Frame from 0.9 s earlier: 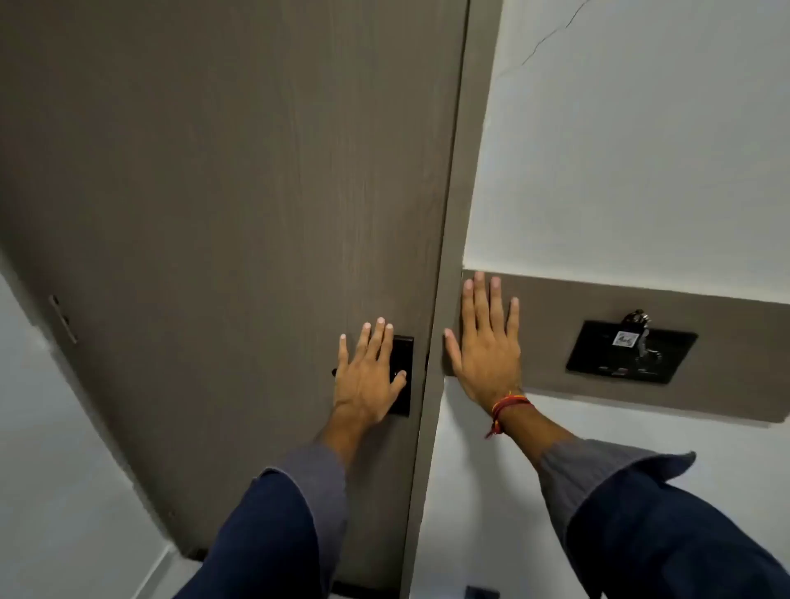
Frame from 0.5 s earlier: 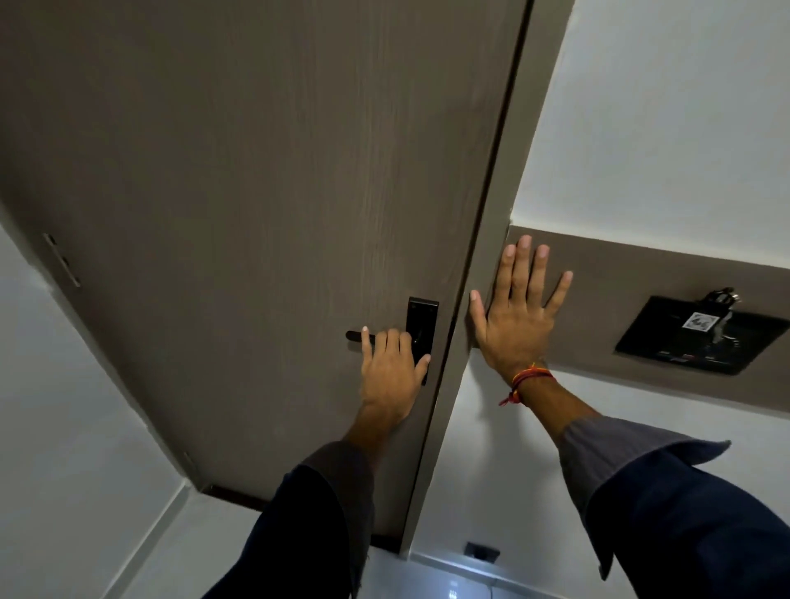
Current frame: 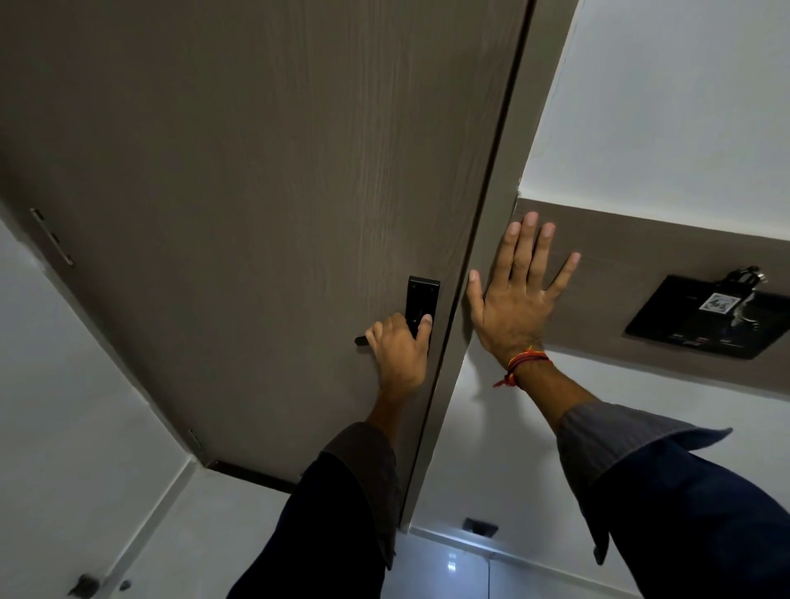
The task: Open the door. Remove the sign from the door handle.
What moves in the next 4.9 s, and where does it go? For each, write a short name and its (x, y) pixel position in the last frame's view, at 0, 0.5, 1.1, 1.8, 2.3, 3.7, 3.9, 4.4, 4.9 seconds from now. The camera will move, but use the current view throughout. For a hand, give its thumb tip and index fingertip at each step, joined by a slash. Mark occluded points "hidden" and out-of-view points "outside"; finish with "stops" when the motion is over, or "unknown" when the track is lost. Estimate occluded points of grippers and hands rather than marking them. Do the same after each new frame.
brown wooden door with black lever handle: (272, 228) (273, 235) (253, 233) (208, 291) (188, 316) (181, 287) (220, 394) stops
white do-not-disturb door sign: hidden hidden hidden (641, 587) (641, 587) (517, 561) (581, 498) outside outside
left hand: (425, 317)/(409, 329) (416, 326)/(406, 339) (400, 368)/(370, 353) (370, 451)/(314, 425) (341, 498)/(276, 469) (336, 468)/(240, 404) (497, 488)/(496, 408) (639, 476)/(629, 465) outside
right hand: (479, 264)/(528, 225) (473, 270)/(521, 229) (477, 291)/(513, 239) (482, 318)/(513, 260) (479, 320)/(504, 261) (382, 353)/(400, 368) (452, 319)/(471, 342) (708, 373)/(726, 394) outside

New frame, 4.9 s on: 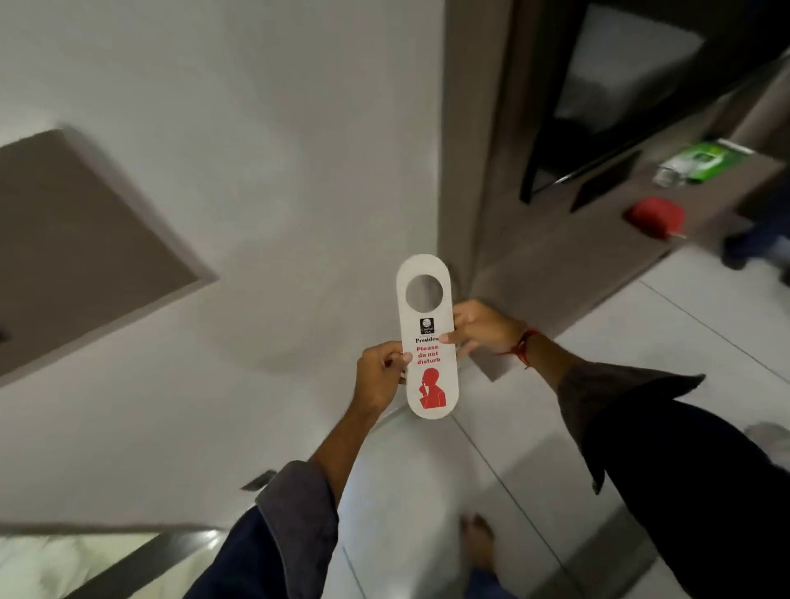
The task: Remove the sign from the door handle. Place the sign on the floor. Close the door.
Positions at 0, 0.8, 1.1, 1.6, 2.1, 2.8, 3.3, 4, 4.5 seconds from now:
white do-not-disturb door sign: (427, 336) (524, 298) (524, 297) (529, 296) (523, 316) hidden hidden hidden hidden
left hand: (410, 353)/(412, 351) (502, 311)/(495, 310) (500, 320)/(498, 307) (478, 305)/(473, 283) (156, 394)/(121, 358) outside outside outside outside
right hand: (442, 341)/(432, 330) (527, 335)/(527, 296) (527, 331)/(530, 293) (518, 320)/(527, 276) (216, 384)/(195, 321) unknown

